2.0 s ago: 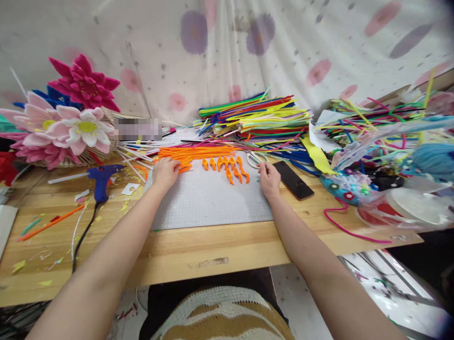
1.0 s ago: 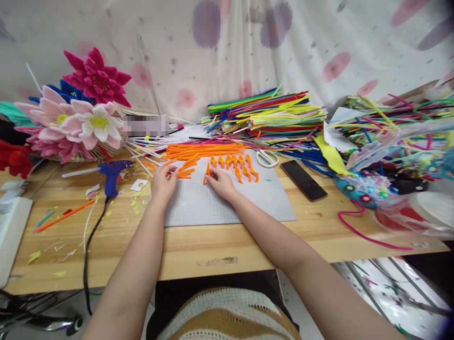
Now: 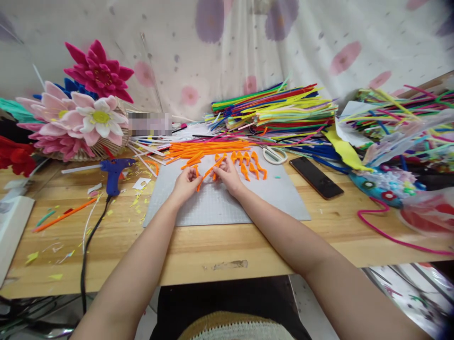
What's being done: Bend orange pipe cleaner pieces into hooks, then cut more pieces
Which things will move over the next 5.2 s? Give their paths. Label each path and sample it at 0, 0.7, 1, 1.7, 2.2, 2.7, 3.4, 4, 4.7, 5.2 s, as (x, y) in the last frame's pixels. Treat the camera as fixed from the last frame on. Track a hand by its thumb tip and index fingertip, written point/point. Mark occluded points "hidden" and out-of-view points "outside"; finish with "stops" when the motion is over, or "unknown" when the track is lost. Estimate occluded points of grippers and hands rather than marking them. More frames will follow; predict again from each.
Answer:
orange pipe cleaner piece: (209, 172) (206, 180) (205, 181) (201, 175) (201, 175) (205, 177) (203, 176) (186, 171) (191, 173) (194, 167)
left hand: (205, 177)/(198, 175) (209, 178)/(206, 173) (208, 178)/(206, 179) (200, 166)/(194, 168) (194, 164)/(189, 165) (203, 169)/(205, 166) (201, 166)/(201, 160) (173, 160)/(174, 157) (184, 159)/(186, 159) (185, 159)/(189, 161)
right hand: (213, 167)/(218, 163) (209, 174)/(210, 174) (205, 179)/(207, 183) (203, 179)/(199, 177) (196, 178)/(197, 178) (203, 166)/(204, 179) (200, 180)/(203, 181) (197, 183)/(201, 183) (202, 174)/(200, 170) (198, 176)/(198, 178)

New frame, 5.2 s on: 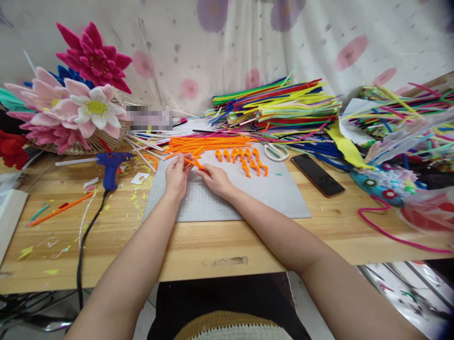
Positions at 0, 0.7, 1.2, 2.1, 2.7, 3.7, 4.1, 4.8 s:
orange pipe cleaner piece: (194, 162) (192, 168) (189, 171) (194, 168) (189, 168) (192, 165) (209, 173) (195, 163)
left hand: (184, 153)/(189, 156) (189, 160)/(188, 167) (184, 163)/(183, 167) (189, 154)/(193, 157) (182, 154)/(186, 157) (188, 151)/(193, 154) (201, 148)/(205, 153) (189, 151)/(191, 147)

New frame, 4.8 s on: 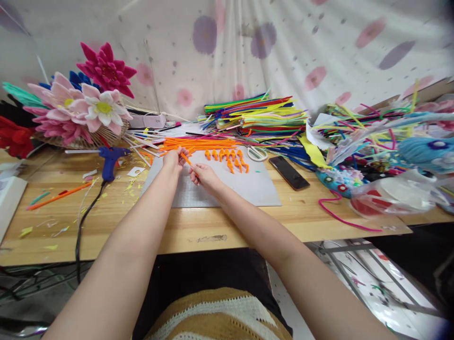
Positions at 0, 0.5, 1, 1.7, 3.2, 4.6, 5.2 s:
orange pipe cleaner piece: (187, 160) (193, 163) (190, 162) (196, 163) (203, 162) (201, 161) (204, 164)
left hand: (182, 149)/(184, 146) (189, 152)/(192, 153) (187, 153)/(190, 152) (197, 156)/(195, 159) (203, 166)/(202, 166) stops
right hand: (191, 165)/(191, 171) (193, 164)/(193, 168) (193, 167)/(193, 171) (193, 164)/(195, 171) (203, 160)/(203, 161) (201, 165)/(203, 164) (205, 161)/(207, 163)

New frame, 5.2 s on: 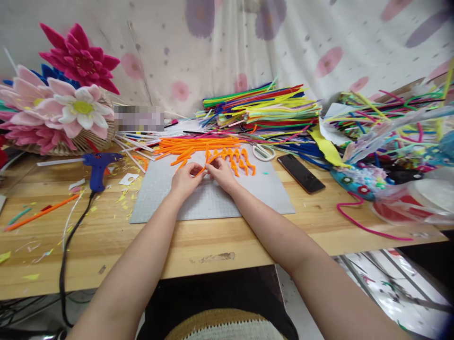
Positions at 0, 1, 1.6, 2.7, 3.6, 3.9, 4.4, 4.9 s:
orange pipe cleaner piece: (204, 168) (203, 167) (204, 167) (198, 176) (203, 167) (204, 168) (201, 174) (201, 174)

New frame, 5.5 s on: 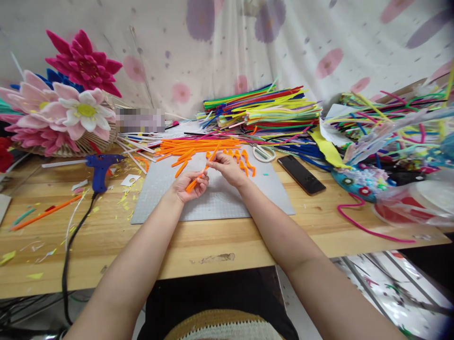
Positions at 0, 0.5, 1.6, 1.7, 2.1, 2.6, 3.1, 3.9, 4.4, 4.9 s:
orange pipe cleaner piece: (201, 174) (202, 174) (202, 174) (202, 174) (208, 169) (206, 166) (201, 165) (202, 174) (208, 176) (207, 175)
left hand: (205, 173)/(204, 172) (206, 173)/(205, 172) (203, 173)/(204, 171) (204, 174)/(205, 173) (207, 174)/(206, 176) (205, 172)/(205, 173) (202, 166)/(203, 172) (191, 162)/(194, 161) (203, 171)/(206, 171) (205, 168)/(209, 168)
right hand: (206, 162)/(214, 165) (207, 168)/(211, 169) (208, 167)/(209, 167) (205, 169)/(208, 170) (207, 168)/(209, 169) (209, 166)/(211, 169) (205, 166)/(208, 173) (203, 172)/(205, 173) (208, 169)/(211, 169) (206, 167)/(205, 169)

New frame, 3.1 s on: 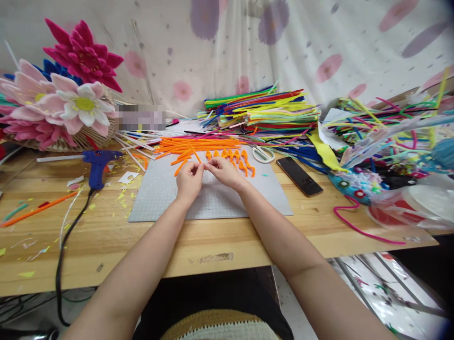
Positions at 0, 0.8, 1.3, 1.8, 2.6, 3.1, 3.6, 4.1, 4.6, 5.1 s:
orange pipe cleaner piece: (201, 163) (202, 173) (208, 175) (207, 174) (202, 173) (203, 169) (203, 172) (199, 171) (202, 175) (207, 179)
left hand: (203, 164)/(203, 171) (191, 160)/(194, 159) (203, 169)/(206, 170) (205, 167)/(209, 167) (202, 167)/(200, 175) (204, 163)/(203, 161) (204, 164)/(202, 167) (201, 161)/(198, 165) (202, 161)/(202, 164) (215, 173)/(212, 176)
right hand: (205, 165)/(208, 172) (203, 171)/(205, 172) (208, 168)/(211, 168) (206, 166)/(205, 168) (203, 169)/(207, 178) (204, 167)/(206, 173) (204, 169)/(204, 174) (198, 166)/(199, 175) (196, 172)/(196, 178) (206, 164)/(208, 168)

